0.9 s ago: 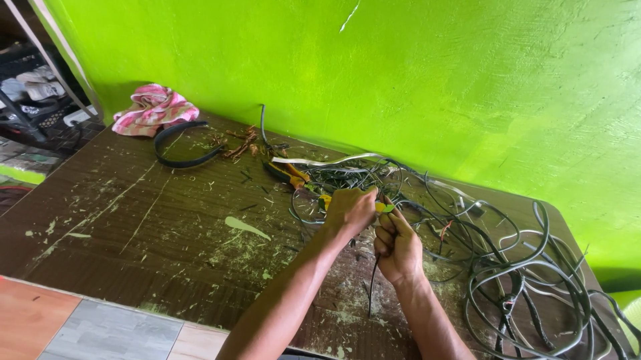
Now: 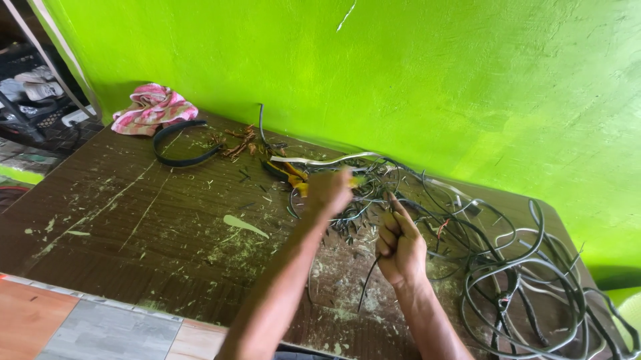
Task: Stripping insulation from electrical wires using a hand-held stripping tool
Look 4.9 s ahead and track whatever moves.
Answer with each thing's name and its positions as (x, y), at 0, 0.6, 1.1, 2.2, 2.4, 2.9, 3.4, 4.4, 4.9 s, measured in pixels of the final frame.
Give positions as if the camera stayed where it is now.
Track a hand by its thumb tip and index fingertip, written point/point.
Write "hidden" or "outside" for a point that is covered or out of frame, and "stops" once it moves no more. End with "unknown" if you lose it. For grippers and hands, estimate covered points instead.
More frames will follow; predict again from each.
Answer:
yellow utility knife: (352, 183) (370, 203) (374, 205) (374, 203) (375, 204) (373, 202) (357, 188) (376, 209) (373, 207)
left hand: (345, 188)/(347, 182) (357, 198)/(365, 201) (364, 189)/(367, 195) (365, 187)/(370, 193) (364, 187)/(370, 192) (358, 191)/(366, 188) (357, 190)/(360, 191) (361, 204)/(366, 210) (365, 197)/(360, 210)
right hand: (395, 216)/(391, 195) (387, 215)/(379, 196) (383, 218)/(378, 197) (387, 215)/(381, 194) (386, 215)/(381, 193) (389, 218)/(384, 200) (388, 214)/(380, 194) (383, 216)/(377, 204) (384, 217)/(381, 208)

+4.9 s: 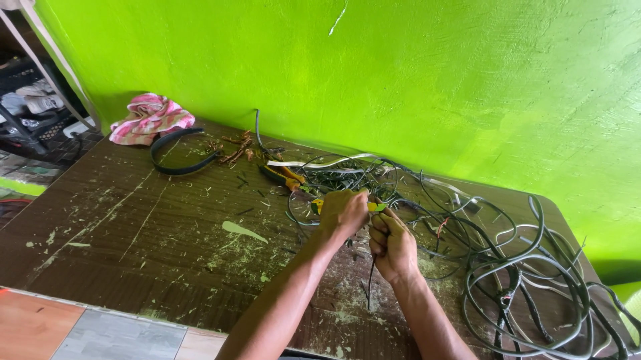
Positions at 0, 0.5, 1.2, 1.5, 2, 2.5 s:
yellow utility knife: (372, 207) (346, 188) (363, 202) (368, 205) stops
left hand: (363, 198)/(359, 211) (346, 190)/(349, 190) (358, 204)/(361, 203) (358, 211)/(361, 205) (357, 209)/(363, 202) (357, 198)/(363, 204)
right hand: (383, 217)/(380, 209) (385, 215)/(378, 194) (381, 216)/(377, 198) stops

